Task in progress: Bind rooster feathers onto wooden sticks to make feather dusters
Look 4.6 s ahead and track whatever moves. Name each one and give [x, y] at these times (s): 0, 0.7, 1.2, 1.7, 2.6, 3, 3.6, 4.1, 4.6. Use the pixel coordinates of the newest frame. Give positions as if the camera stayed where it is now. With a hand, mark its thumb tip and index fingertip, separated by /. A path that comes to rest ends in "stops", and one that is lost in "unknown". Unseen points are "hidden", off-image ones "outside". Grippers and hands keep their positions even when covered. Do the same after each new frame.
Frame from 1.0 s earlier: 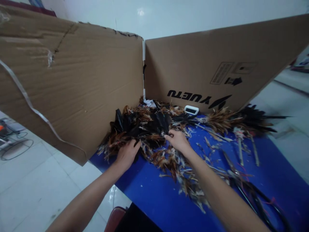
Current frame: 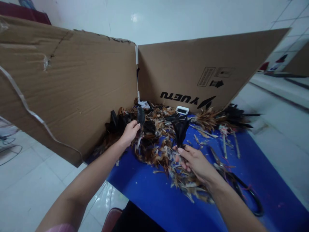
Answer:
fan of black feathers: [181, 131] [175, 142] [173, 139] [196, 167] stops
bunch of long black feathers: [141, 117] [163, 139] [160, 131] [166, 131] [163, 142] [175, 145] [200, 140] [204, 141] [224, 158]
tuft of brown and white feathers: hidden hidden hidden hidden hidden hidden hidden [159, 151] [180, 163]
left hand: [142, 125]/[140, 127] [172, 149]/[166, 154] [169, 140]/[161, 148] [169, 142]/[169, 145] [172, 149]/[170, 152] [163, 149]/[164, 150] [142, 156]/[141, 157] [154, 150]/[153, 148] [176, 154]/[174, 150]
right hand: [176, 149]/[174, 149] [167, 163]/[168, 172] [177, 172]/[175, 180] [219, 163]/[218, 162] [173, 171]/[171, 178] [186, 171]/[185, 178] [206, 169]/[203, 169] [207, 169]/[204, 169] [197, 178]/[198, 177]

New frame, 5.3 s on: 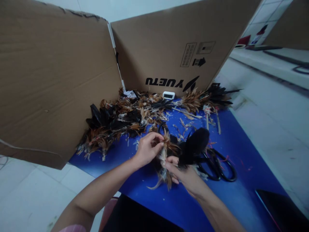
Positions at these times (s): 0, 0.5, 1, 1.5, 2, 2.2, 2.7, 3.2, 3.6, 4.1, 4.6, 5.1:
bunch of long black feathers: [196, 145] [195, 152] [227, 140] [207, 141] [208, 133] [226, 130] [249, 135] [250, 130] [208, 130] [164, 133] [152, 133] [169, 124]
tuft of brown and white feathers: [165, 153] [167, 160] [158, 153] [154, 151] [117, 130] [100, 130] hidden hidden hidden hidden hidden hidden
small brown feather with white base: hidden hidden hidden hidden hidden hidden hidden [140, 137] [141, 140] [141, 147] [135, 151] [136, 154]
left hand: [163, 144]/[163, 141] [167, 158]/[164, 162] [157, 153]/[156, 154] [167, 160]/[162, 163] [119, 141]/[115, 137] [97, 140]/[93, 136] [123, 143]/[125, 140] [142, 136]/[138, 142] [141, 134]/[139, 140] [143, 138]/[141, 145] [136, 144]/[135, 147] [137, 154]/[136, 149]
right hand: [166, 162]/[165, 165] [166, 162]/[168, 169] [184, 150]/[181, 153] [174, 155]/[174, 156] [181, 155]/[179, 153] [190, 152]/[189, 149] [205, 147]/[206, 147] [203, 146]/[202, 147] [194, 149]/[190, 154] [163, 152]/[160, 144] [160, 148]/[157, 143] [165, 145]/[168, 148]

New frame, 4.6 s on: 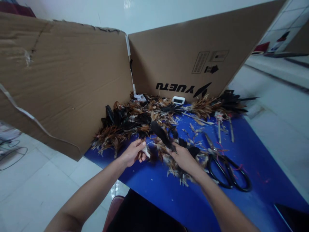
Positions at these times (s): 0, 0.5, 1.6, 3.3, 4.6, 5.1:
bunch of long black feathers: [162, 135] [181, 126] [253, 124] [211, 135] stops
left hand: [148, 143]/[146, 146] [148, 153]/[147, 148] [141, 143]/[138, 144] [124, 135]/[122, 128] [139, 146]/[138, 147] [147, 149]/[148, 151]
right hand: [169, 150]/[167, 145] [177, 146]/[179, 149] [220, 147]/[223, 151] [202, 155]/[200, 154] stops

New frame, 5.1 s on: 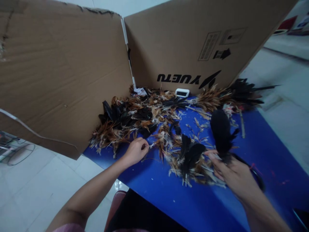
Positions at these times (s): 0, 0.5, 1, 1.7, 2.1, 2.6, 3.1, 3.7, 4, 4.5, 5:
bunch of long black feathers: [222, 132] [220, 133] [219, 133] [219, 133] [181, 138] [199, 137] [192, 140] [192, 139] [193, 139] [200, 137] [272, 129]
thin white strip: [152, 146] [140, 138] [127, 133] [148, 143] [181, 159] [195, 161] [192, 163] [193, 164] [193, 164] [190, 161] hidden
left hand: [146, 146]/[148, 148] [137, 141]/[137, 142] [125, 133]/[128, 132] [148, 143]/[149, 141] [175, 158]/[180, 154] [179, 159]/[183, 156] [180, 160]/[182, 164] [179, 157]/[182, 155] [182, 164]/[183, 166] [174, 165]/[174, 166] [158, 140]/[158, 137]
right hand: [209, 155]/[206, 155] [208, 155]/[205, 155] [207, 154]/[204, 155] [204, 156]/[201, 157] [181, 164]/[182, 158] [193, 159]/[194, 161] [190, 161]/[189, 161] [191, 160]/[191, 161] [191, 161]/[192, 162] [194, 159]/[196, 161] [236, 149]/[241, 150]

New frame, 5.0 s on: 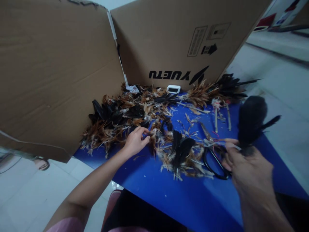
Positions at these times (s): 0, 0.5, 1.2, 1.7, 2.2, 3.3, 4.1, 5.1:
bunch of long black feathers: [252, 121] [263, 122] [224, 125] [194, 133] [171, 140] hidden hidden hidden
light brown feather: hidden hidden hidden hidden hidden hidden [166, 133] [180, 138]
left hand: [150, 138]/[150, 134] [146, 133]/[148, 134] [125, 123]/[129, 128] [140, 138]/[147, 138] [163, 148]/[162, 139] [128, 145]/[133, 141] [163, 130]/[162, 129] [168, 137]/[167, 137]
right hand: [221, 141]/[225, 143] [228, 141]/[231, 141] [201, 144]/[193, 147] [136, 146]/[136, 145] [170, 167]/[167, 158] [172, 156]/[169, 146] [185, 151]/[182, 140] [190, 146]/[183, 153]

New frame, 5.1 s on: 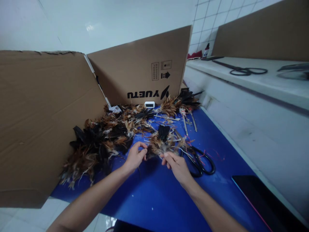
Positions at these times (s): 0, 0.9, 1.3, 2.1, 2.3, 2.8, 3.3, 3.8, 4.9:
light brown feather: [157, 148] [158, 151] [157, 151] [161, 152] [162, 153] [165, 155] [172, 151] stops
left hand: [147, 150]/[147, 150] [122, 150]/[122, 145] [145, 150]/[144, 152] [158, 161]/[155, 160] [161, 166]/[159, 165] [160, 164]/[160, 167] [159, 164]/[158, 165] [166, 161]/[165, 166] [163, 163]/[163, 167]
right hand: [165, 153]/[162, 161] [164, 155]/[159, 159] [165, 156]/[161, 161] [159, 160]/[160, 163] [161, 158]/[164, 165] [162, 157]/[167, 166] [169, 152]/[173, 160] [166, 154]/[170, 162] [170, 151]/[174, 159]

